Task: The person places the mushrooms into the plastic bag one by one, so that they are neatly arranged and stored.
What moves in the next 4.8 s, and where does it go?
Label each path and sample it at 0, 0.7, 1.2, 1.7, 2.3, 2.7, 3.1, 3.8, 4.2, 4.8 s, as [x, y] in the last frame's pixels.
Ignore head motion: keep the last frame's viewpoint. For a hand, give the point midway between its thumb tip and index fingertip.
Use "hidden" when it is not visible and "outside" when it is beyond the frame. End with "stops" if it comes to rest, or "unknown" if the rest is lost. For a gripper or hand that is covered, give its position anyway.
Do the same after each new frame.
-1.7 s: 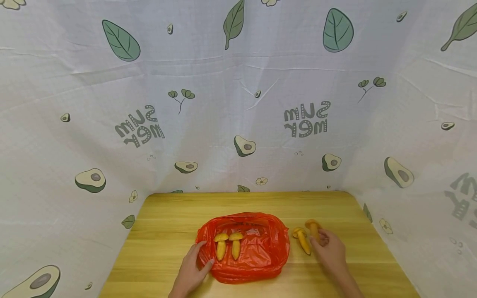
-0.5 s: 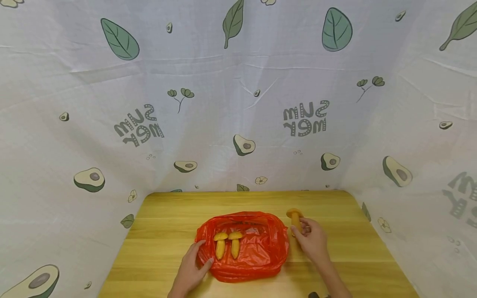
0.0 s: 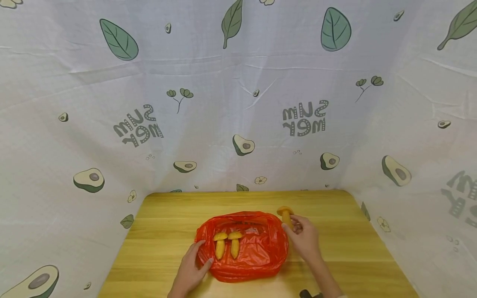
darker yellow mushroom: [286, 216] [274, 217] [263, 222] [254, 231] [249, 238] stops
right hand: [295, 223] [283, 224] [271, 229] [263, 237] [257, 245] [257, 247] [256, 247] [266, 240] [277, 234] [294, 227]

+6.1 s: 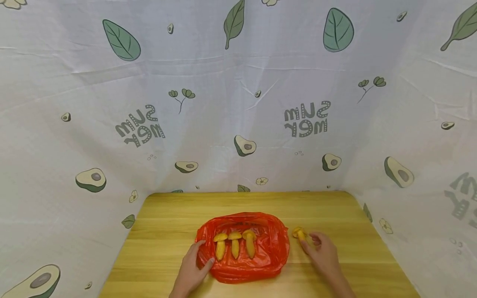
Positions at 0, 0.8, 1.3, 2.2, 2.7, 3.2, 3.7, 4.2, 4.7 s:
bright yellow mushroom: [302, 238] [302, 239] [302, 240] [303, 240] [305, 240] [307, 238] [306, 232] [305, 229] [300, 224]

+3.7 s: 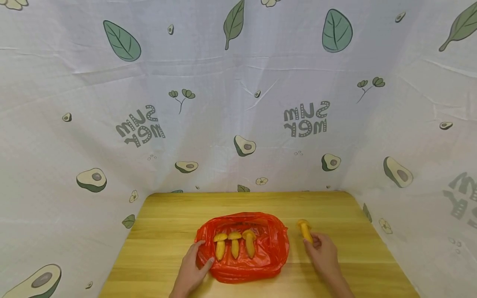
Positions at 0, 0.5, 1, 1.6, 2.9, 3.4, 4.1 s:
bright yellow mushroom: [306, 232] [304, 228] [300, 224] [287, 222] [265, 232] [264, 237] hidden
right hand: [317, 240] [315, 236] [310, 232] [296, 231] [275, 240] [275, 245] unknown

